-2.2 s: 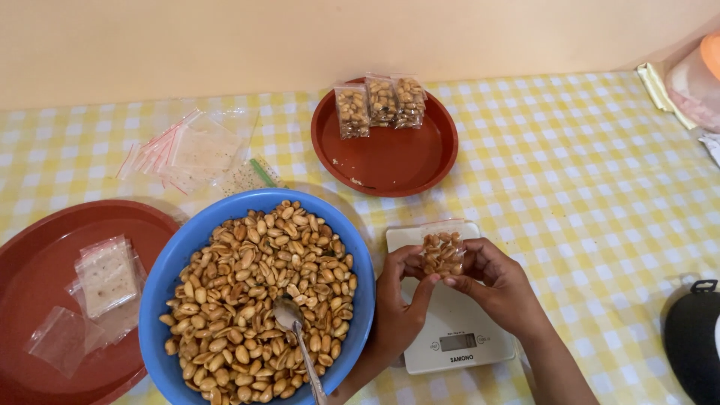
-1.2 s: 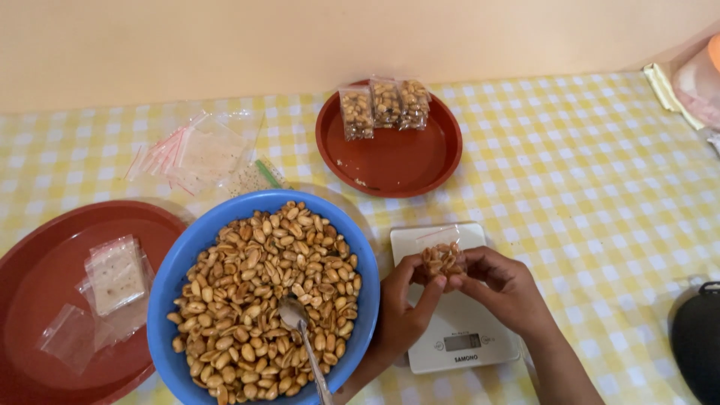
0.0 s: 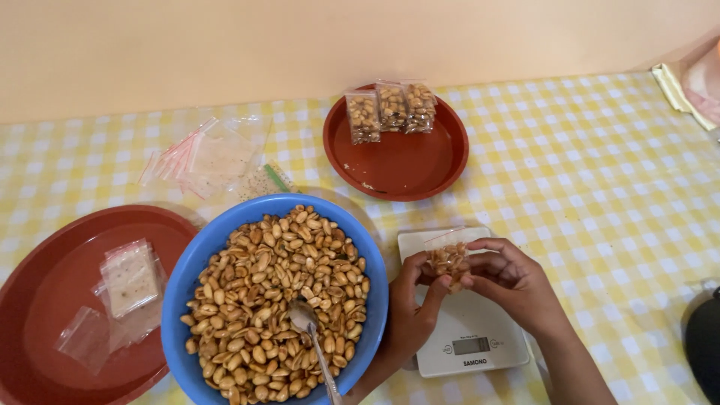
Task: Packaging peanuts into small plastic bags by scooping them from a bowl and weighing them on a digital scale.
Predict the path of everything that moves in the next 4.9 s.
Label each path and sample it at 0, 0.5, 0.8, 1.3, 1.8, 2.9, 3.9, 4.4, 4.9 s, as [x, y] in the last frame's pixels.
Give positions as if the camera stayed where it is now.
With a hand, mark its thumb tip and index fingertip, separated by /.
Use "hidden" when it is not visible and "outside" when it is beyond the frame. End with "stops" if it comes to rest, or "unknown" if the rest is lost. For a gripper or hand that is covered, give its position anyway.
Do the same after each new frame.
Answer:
sealed small bag of peanuts: [448, 260] [475, 215] [420, 131] [395, 97] [400, 96] [372, 104] stops
small clear zip bag: [85, 339] [85, 339] [85, 339] [85, 339] [85, 339] [85, 339] [76, 327] [228, 351] [360, 379]
metal spoon: [316, 342] [316, 342] [316, 342] [316, 342] [316, 342] [316, 342] [318, 347] [341, 306] [300, 356]
left hand: [446, 277]/[440, 256] [440, 269]/[442, 253] [444, 276]/[448, 266] [445, 283]/[453, 282] [449, 282]/[458, 278] unknown
right hand: [466, 282]/[467, 249] [488, 234]/[492, 219] [431, 148]/[432, 130] [408, 106]/[399, 85] [415, 123]/[393, 92] [367, 370]/[332, 357] [351, 389]/[328, 379] [387, 304]/[385, 280] [371, 398]/[363, 376]

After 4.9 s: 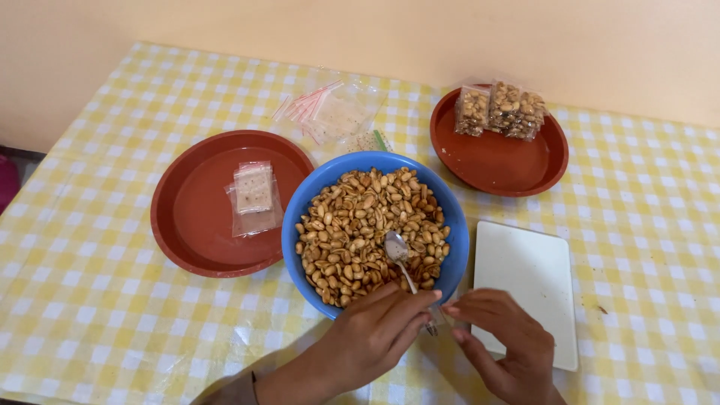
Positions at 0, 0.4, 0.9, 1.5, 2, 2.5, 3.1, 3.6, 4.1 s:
small clear zip bag: [440, 318] [448, 325] [452, 333] [449, 330] [443, 330] [436, 338] [451, 323] [444, 326] [444, 306]
left hand: [426, 318]/[437, 291] [439, 332]/[445, 317] [451, 348]/[459, 341] [446, 343]/[438, 352] [442, 341]/[439, 345] [445, 349]/[445, 337] [428, 321]/[430, 306] [427, 336]/[415, 296] [415, 317]/[408, 286]
right hand: [453, 331]/[450, 312] [459, 337]/[459, 315] [453, 345]/[470, 324] [447, 346]/[460, 319] [448, 336]/[467, 326] [454, 341]/[443, 343] [479, 320]/[467, 326] [477, 323]/[471, 321] [481, 309]/[477, 301]

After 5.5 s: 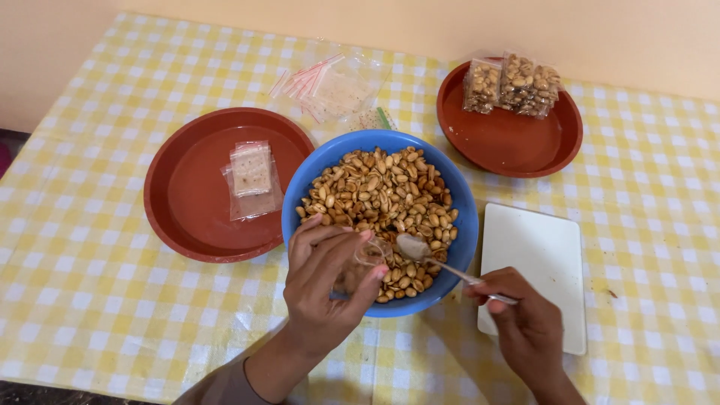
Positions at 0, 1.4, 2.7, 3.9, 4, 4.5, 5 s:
small clear zip bag: [360, 266] [363, 259] [395, 271] [362, 264] [367, 262] [392, 269] [369, 262]
metal spoon: [453, 271] [436, 275] [435, 289] [442, 244] [449, 242] [442, 285] [484, 257]
left hand: [384, 267]/[368, 238] [388, 263]/[370, 228] [417, 282]/[404, 244] [393, 270]/[357, 235] [398, 267]/[367, 232] [416, 281]/[391, 245] [399, 268]/[373, 236]
right hand: [496, 304]/[477, 289] [476, 281]/[462, 276] [475, 305]/[461, 288] [497, 226]/[476, 235] [507, 225]/[486, 235] [490, 307]/[475, 291] [558, 280]/[540, 273]

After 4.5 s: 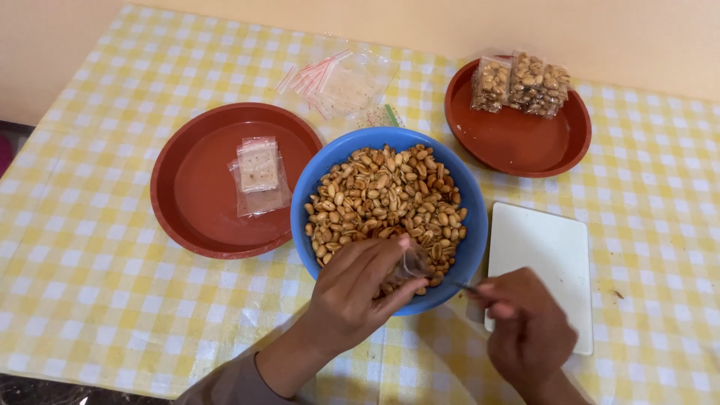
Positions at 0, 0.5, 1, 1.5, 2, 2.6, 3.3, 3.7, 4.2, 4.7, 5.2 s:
small clear zip bag: [404, 268] [381, 260] [369, 253] [390, 262] [401, 266] [418, 289] [422, 276] [414, 281] [406, 327] [439, 373] [438, 369]
metal spoon: [457, 285] [497, 257] [440, 255] [494, 242] [440, 288] [446, 285] [505, 277] [470, 293] [471, 309] [468, 261] [442, 262]
left hand: [427, 280]/[404, 244] [411, 267]/[385, 235] [392, 260]/[362, 225] [415, 270]/[388, 233] [423, 274]/[403, 240] [439, 310]/[419, 261] [418, 290]/[413, 242] [418, 298]/[417, 252] [411, 299]/[460, 312] [451, 343]/[486, 364] [447, 339]/[482, 359]
right hand: [503, 307]/[486, 291] [571, 281]/[552, 274] [484, 247]/[467, 249] [566, 239]/[539, 245] [469, 312]/[462, 292] [483, 302]/[453, 296] [572, 310]/[541, 302] [532, 319]/[502, 308] [514, 307]/[494, 298] [489, 255]/[501, 251] [463, 256]/[469, 251]

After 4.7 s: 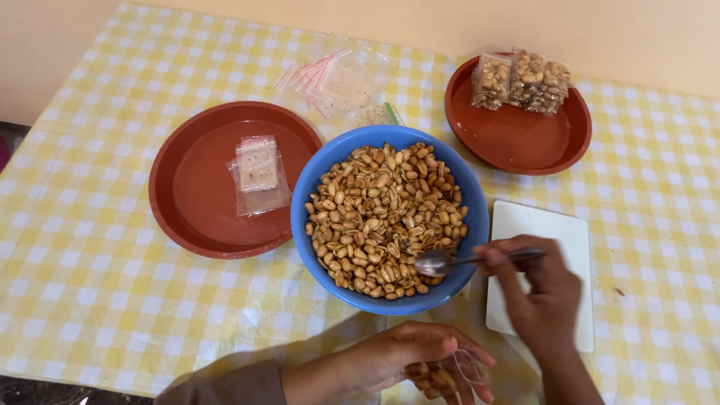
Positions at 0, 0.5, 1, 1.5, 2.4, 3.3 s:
small clear zip bag: [443, 372] [442, 369] [429, 346] [426, 336] [430, 341] [434, 362]
metal spoon: [471, 260] [445, 261] [499, 251] [504, 292] [504, 313] [442, 260]
left hand: [455, 343]/[490, 363] [451, 338]/[486, 358] [420, 305]/[466, 309] [418, 296]/[463, 316] [424, 307]/[463, 314] [436, 329]/[472, 344]
right hand: [493, 254]/[504, 249] [467, 255]/[472, 249] [538, 244]/[553, 232] [546, 280]/[565, 256] [555, 311]/[572, 277] [467, 249]/[468, 236]

